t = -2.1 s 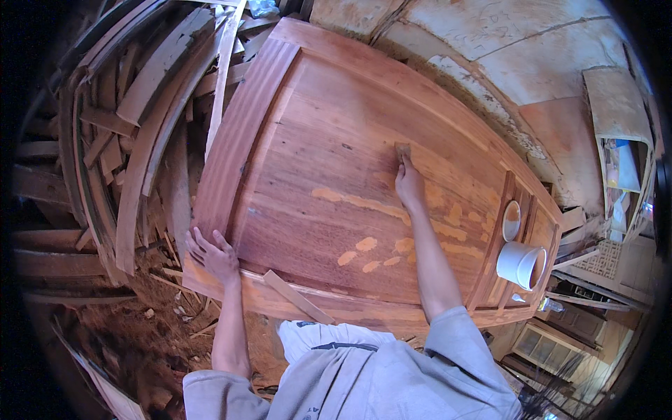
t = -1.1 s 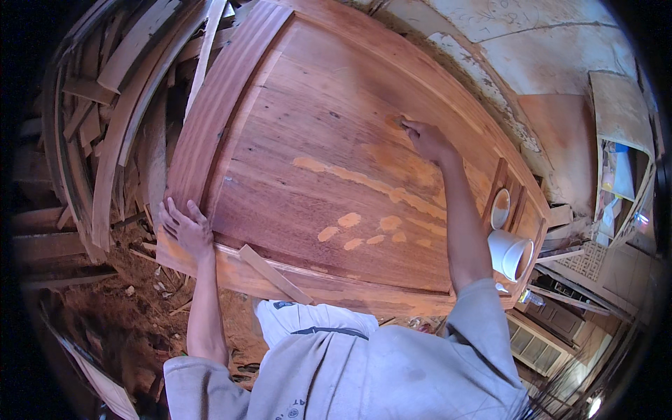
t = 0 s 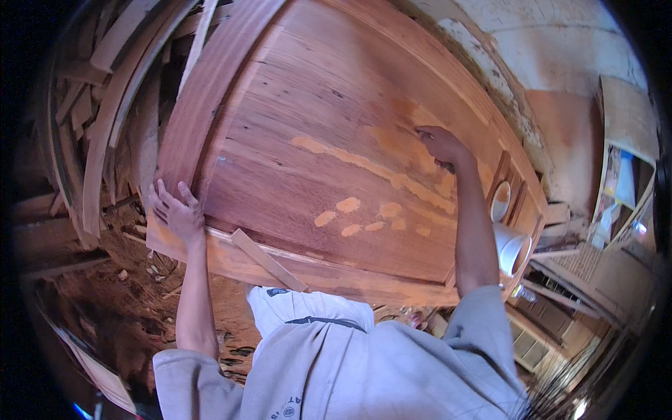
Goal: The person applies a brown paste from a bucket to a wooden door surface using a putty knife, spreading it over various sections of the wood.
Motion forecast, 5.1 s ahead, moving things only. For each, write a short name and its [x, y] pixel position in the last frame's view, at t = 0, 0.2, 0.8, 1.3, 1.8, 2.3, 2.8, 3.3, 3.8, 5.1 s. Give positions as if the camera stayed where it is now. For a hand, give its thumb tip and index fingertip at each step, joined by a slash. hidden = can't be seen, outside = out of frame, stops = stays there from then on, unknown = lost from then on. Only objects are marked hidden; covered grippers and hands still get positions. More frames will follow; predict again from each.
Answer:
putty knife: [424, 135] [416, 118] [402, 117] [402, 104] [424, 123] [424, 118] [424, 103] [450, 157] [419, 140] [437, 154]
right hand: [423, 134]/[418, 130] [412, 120]/[416, 110] [396, 122]/[401, 110] [405, 109]/[399, 99] [430, 128]/[422, 122] [427, 124]/[421, 116] [427, 106]/[424, 100] [447, 153]/[441, 146] [414, 149]/[419, 138] [441, 153]/[436, 152]

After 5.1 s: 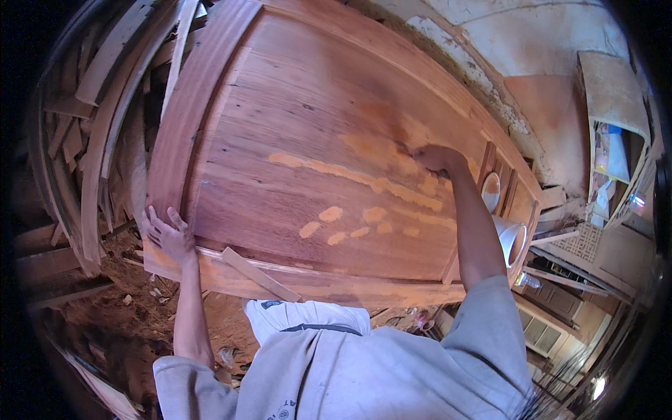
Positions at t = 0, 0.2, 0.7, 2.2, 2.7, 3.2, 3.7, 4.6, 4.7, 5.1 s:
putty knife: [414, 153] [422, 129] [412, 152] [403, 138] [397, 125] [417, 138] [425, 221] [438, 195] [420, 168] [440, 156]
left hand: [168, 208]/[148, 208] [170, 207]/[150, 206] [168, 211]/[148, 210] [162, 217]/[146, 214] [166, 213]/[149, 211] [165, 216]/[147, 214] [169, 206]/[149, 205] [294, 289]/[289, 279] [266, 303]/[261, 295] [234, 299]/[236, 292]
right hand: [418, 153]/[414, 152] [422, 129]/[417, 125] [403, 151]/[398, 146] [399, 147]/[406, 133] [398, 128]/[393, 123] [423, 144]/[414, 139] [434, 212]/[425, 223] [435, 194]/[449, 188] [419, 172]/[428, 162] [441, 163]/[437, 160]

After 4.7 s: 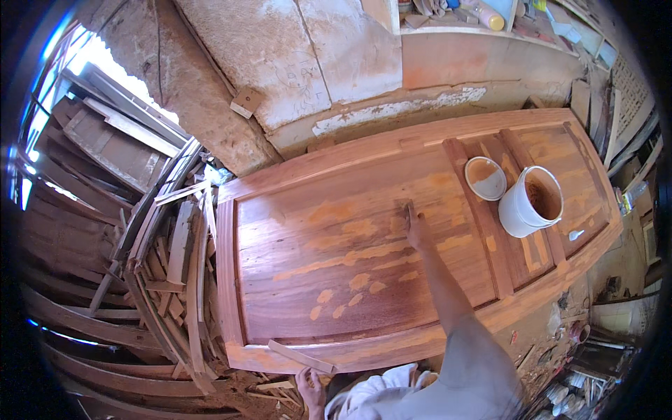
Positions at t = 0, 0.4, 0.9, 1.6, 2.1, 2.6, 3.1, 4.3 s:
putty knife: [408, 215] [410, 194] [410, 185] [418, 194] [410, 186] [440, 182] [441, 185] [387, 209]
left hand: [318, 374]/[314, 369] [308, 382]/[317, 381] [322, 369]/[338, 369] [320, 368]/[336, 370] [320, 368]/[336, 375] [321, 364]/[338, 369] [323, 364]/[339, 369] [319, 368]/[334, 383]
right hand: [409, 219]/[412, 205] [411, 199]/[414, 199] [413, 186]/[409, 187] [421, 201]/[417, 191] [412, 186]/[405, 184] [446, 184]/[441, 183] [443, 186]/[444, 183] [390, 221]/[387, 206]

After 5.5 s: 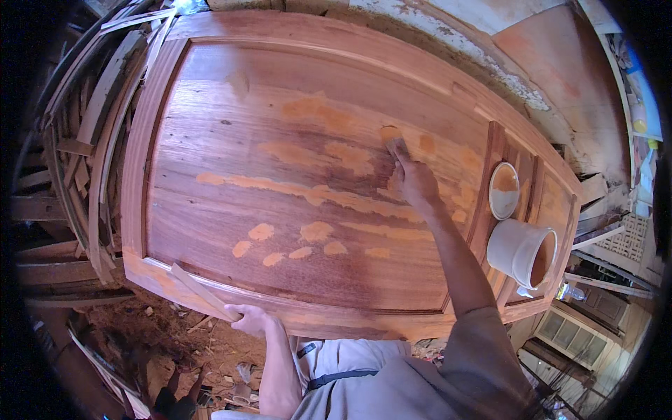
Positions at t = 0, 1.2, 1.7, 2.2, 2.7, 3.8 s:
putty knife: [398, 149] [405, 167] [418, 156] [423, 149] [432, 148] [400, 152]
right hand: [401, 163]/[398, 145] [399, 165]/[405, 151] [416, 159]/[424, 145] [420, 153]/[424, 140] [423, 157]/[431, 144] [399, 152]/[402, 141]

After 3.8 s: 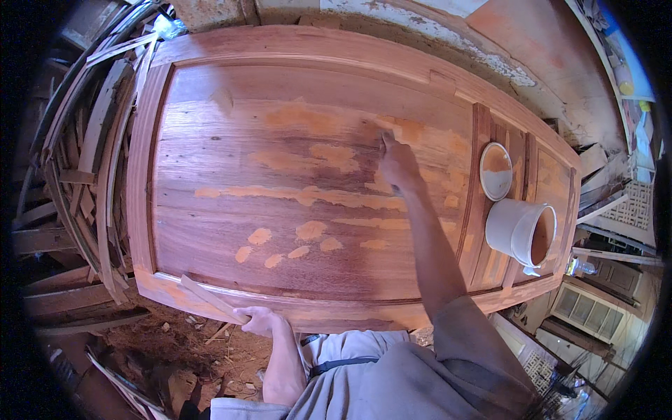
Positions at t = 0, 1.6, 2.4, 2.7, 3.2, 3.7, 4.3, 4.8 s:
putty knife: [386, 145] [438, 303] [405, 310] [396, 306] [412, 331] [438, 316] [427, 322] [553, 256]
right hand: [385, 145]/[387, 134] [449, 291]/[435, 294] [409, 312]/[400, 312] [398, 307]/[388, 306] [412, 331]/[408, 329] [440, 316]/[444, 312] [432, 321]/[431, 317] [545, 267]/[552, 258]

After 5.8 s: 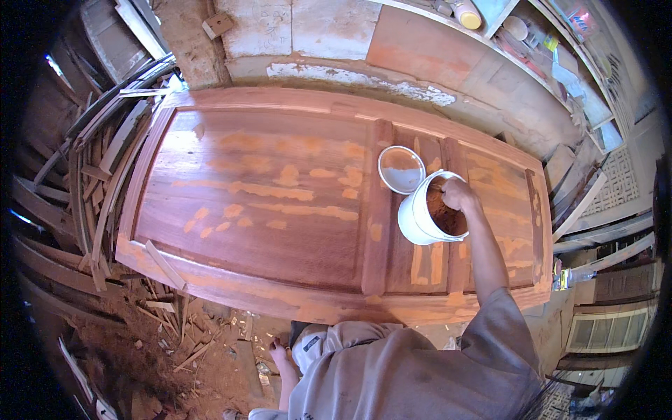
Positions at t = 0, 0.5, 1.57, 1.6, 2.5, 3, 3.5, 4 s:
putty knife: [442, 188] [434, 190] [439, 194] [444, 197] [443, 199] [456, 204] [449, 203] [472, 219]
left hand: [271, 335]/[276, 336] [259, 313]/[258, 312] [256, 312]/[257, 312] [256, 312]/[257, 311] [260, 317]/[262, 318] [262, 317]/[265, 317] stops
right hand: [446, 196]/[445, 198] [441, 198]/[443, 196] [444, 200]/[444, 201] [447, 201]/[447, 203] [446, 202]/[449, 204] [468, 213]/[466, 218] [448, 205]/[451, 207] [478, 224]/[474, 224]

